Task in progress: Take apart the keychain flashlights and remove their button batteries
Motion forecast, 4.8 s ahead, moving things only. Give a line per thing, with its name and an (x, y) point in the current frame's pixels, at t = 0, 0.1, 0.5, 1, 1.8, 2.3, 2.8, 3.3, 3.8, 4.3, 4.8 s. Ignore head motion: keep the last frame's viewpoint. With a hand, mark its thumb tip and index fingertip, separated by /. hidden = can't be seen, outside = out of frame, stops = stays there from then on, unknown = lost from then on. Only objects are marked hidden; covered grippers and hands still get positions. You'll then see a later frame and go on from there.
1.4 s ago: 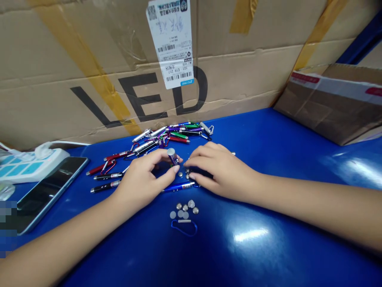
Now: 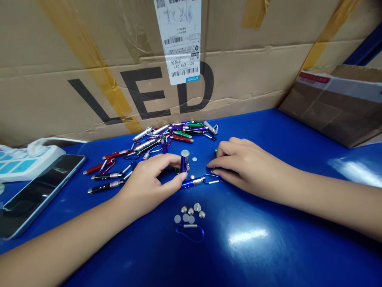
blue flashlight body: (184, 162) (184, 162) (185, 163) (194, 179) (194, 179) (185, 157) (186, 157) (185, 157) (186, 165) (187, 163) (183, 157)
silver button battery: hidden hidden hidden (208, 171) (206, 173) (188, 148) (190, 147) (189, 148) hidden hidden hidden
silver button battery: (192, 177) (192, 177) (192, 177) hidden hidden hidden hidden (200, 146) (193, 154) (193, 155) (185, 149)
left hand: (184, 173)/(183, 168) (184, 173)/(184, 168) (185, 174)/(185, 168) (190, 186)/(198, 179) (189, 184)/(196, 178) (183, 168)/(183, 160) (182, 167)/(186, 161) (182, 167)/(184, 161) (184, 171)/(187, 166) (183, 170)/(186, 164) (180, 167)/(182, 160)
right hand: (214, 171)/(209, 171) (214, 170)/(211, 172) (215, 171)/(214, 173) (215, 171)/(209, 173) (217, 178)/(208, 169) (196, 174)/(194, 175) (195, 177)/(193, 176) (201, 149)/(202, 147) (199, 154)/(197, 159) (206, 147)/(200, 141) (190, 179)/(184, 175)

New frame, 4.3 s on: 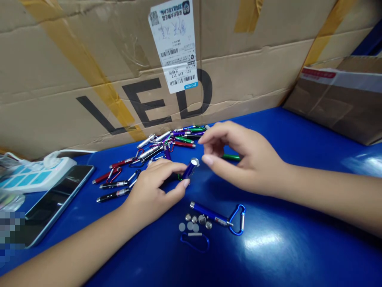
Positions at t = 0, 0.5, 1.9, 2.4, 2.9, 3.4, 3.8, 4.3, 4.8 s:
blue flashlight body: (189, 170) (184, 164) (187, 167) (191, 168) (186, 163) (186, 162) (188, 163) (190, 167) (191, 170)
silver button battery: (195, 162) (187, 156) hidden hidden hidden hidden hidden hidden hidden
silver flashlight end cap: (221, 174) (221, 174) (221, 174) (207, 158) (208, 159) (211, 162) (213, 166) (217, 170) (217, 170)
small white insulating disc: (198, 165) (198, 165) (198, 165) (198, 165) (198, 165) (199, 163) (201, 161) (204, 158) (201, 163)
right hand: (205, 155)/(199, 149) (193, 185)/(187, 181) (214, 169)/(211, 162) (210, 162)/(205, 160) (212, 161)/(205, 160) (198, 164)/(196, 163) (202, 164)/(202, 167) (206, 154)/(207, 157) (203, 149)/(205, 154)

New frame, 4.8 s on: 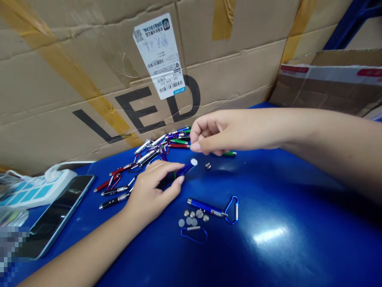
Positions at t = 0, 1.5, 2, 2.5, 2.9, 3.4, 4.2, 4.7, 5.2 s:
blue flashlight body: (186, 169) (181, 163) (177, 160) (183, 168) (179, 166) (186, 171) (181, 181) stops
silver flashlight end cap: (208, 166) (188, 151) (191, 152) (197, 164) (198, 165) (200, 166) (197, 175) (196, 178) (194, 182)
left hand: (181, 176)/(185, 168) (177, 173)/(180, 165) (170, 170)/(174, 160) unknown
right hand: (192, 148)/(196, 153) (192, 151)/(190, 156) (191, 153)/(196, 161) (196, 164)/(202, 172) (189, 162)/(204, 166) (190, 157)/(206, 175) (188, 164)/(206, 183) (182, 174)/(199, 187) (183, 172)/(207, 185)

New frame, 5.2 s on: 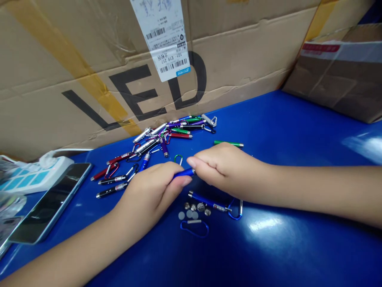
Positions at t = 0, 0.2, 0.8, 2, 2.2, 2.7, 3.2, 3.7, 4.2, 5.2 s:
blue flashlight body: (182, 174) (188, 178) (180, 172) (181, 179) (187, 178) (180, 172) (182, 171) (182, 179) (179, 174) (178, 175)
silver flashlight end cap: (197, 174) (197, 176) hidden hidden (193, 176) (192, 172) (192, 168) hidden hidden (192, 171)
left hand: (190, 175)/(186, 178) (192, 185)/(179, 179) (187, 174)/(186, 173) (187, 184)/(177, 179) (184, 182)/(182, 174) (190, 174)/(190, 177) (190, 178)/(182, 174) (187, 182)/(182, 180) (186, 178)/(182, 171) (187, 180)/(182, 172)
right hand: (184, 163)/(212, 178) (187, 165)/(210, 186) (190, 171)/(210, 179) (182, 179)/(212, 196) (183, 170)/(213, 189) (185, 169)/(206, 176) (182, 158)/(204, 181) (187, 177)/(209, 183) (185, 167)/(208, 180) (189, 171)/(205, 177)

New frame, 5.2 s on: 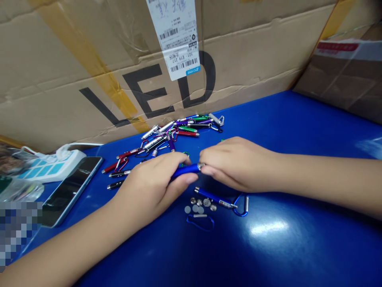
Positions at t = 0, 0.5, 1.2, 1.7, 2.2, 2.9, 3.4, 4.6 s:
blue flashlight body: (186, 170) (198, 186) (192, 167) (193, 173) (199, 189) (194, 176) (199, 187) (198, 186)
silver flashlight end cap: (201, 167) (211, 183) (199, 163) (202, 169) (208, 185) (199, 173) (205, 185) (204, 185)
left hand: (195, 174)/(190, 168) (202, 190)/(199, 193) (190, 172)/(175, 168) (196, 175)/(178, 188) (200, 178)/(181, 213) (192, 174)/(174, 203) (200, 183)/(183, 214) (193, 187)/(177, 194)
right hand: (198, 165)/(213, 173) (207, 184)/(218, 175) (196, 159)/(217, 177) (203, 167)/(220, 180) (210, 178)/(224, 185) (200, 179)/(211, 180) (208, 174)/(224, 180) (206, 182)/(221, 201)

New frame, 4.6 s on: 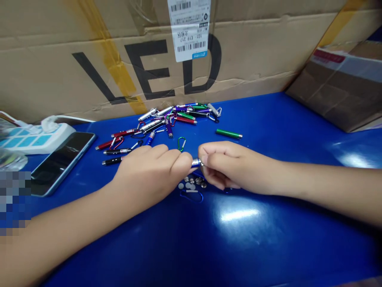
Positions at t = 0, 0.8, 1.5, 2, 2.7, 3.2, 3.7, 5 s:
blue flashlight body: (195, 163) (190, 159) (188, 157) (193, 166) (190, 158) (192, 160) (194, 163) (187, 153)
silver flashlight end cap: (201, 163) (197, 156) (197, 154) (199, 164) (198, 155) (197, 159) (202, 162) (196, 150)
left hand: (191, 164)/(175, 171) (193, 163)/(176, 165) (191, 162)/(176, 165) (197, 166)/(177, 171) (194, 161)/(174, 165) (185, 156)/(172, 165) (196, 166)/(172, 173) (190, 157)/(178, 162)
right hand: (202, 161)/(214, 176) (195, 158)/(213, 168) (198, 169)/(211, 159) (198, 166)/(217, 175) (196, 159)/(205, 157) (190, 150)/(207, 175) (201, 162)/(212, 161) (205, 149)/(215, 147)

